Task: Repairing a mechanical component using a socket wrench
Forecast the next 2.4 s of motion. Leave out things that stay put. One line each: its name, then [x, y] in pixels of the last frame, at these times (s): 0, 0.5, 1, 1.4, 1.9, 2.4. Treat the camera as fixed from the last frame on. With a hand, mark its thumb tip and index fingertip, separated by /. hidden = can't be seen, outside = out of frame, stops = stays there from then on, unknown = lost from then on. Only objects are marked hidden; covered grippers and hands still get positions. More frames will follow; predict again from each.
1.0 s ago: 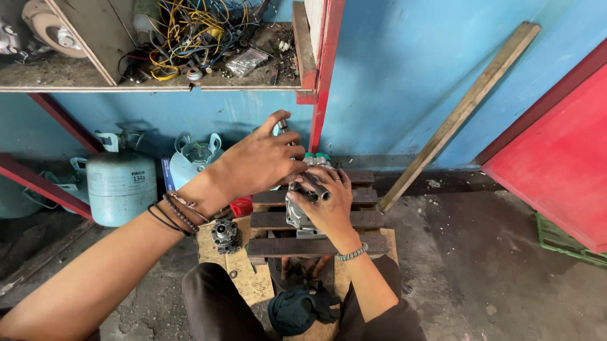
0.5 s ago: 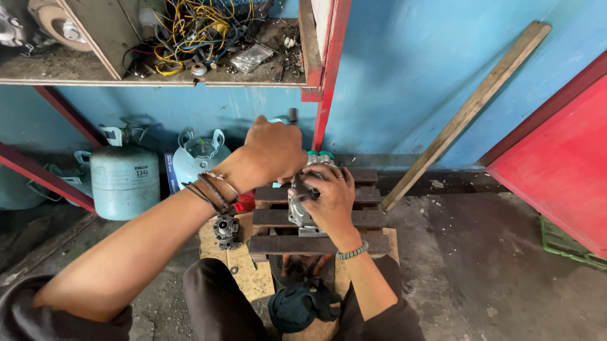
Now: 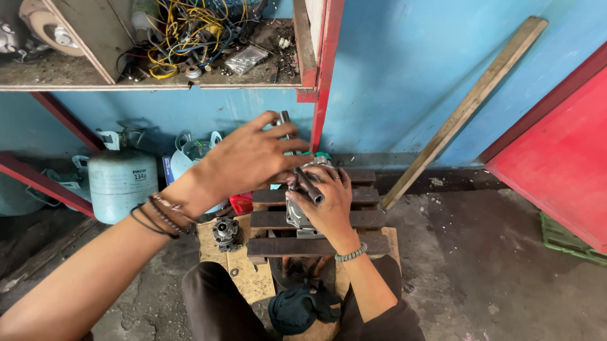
left hand: [295, 176]/[302, 160] [302, 161]/[285, 154] [293, 173]/[302, 157] [298, 157]/[286, 154] [286, 159]/[299, 149] [300, 165]/[287, 156]

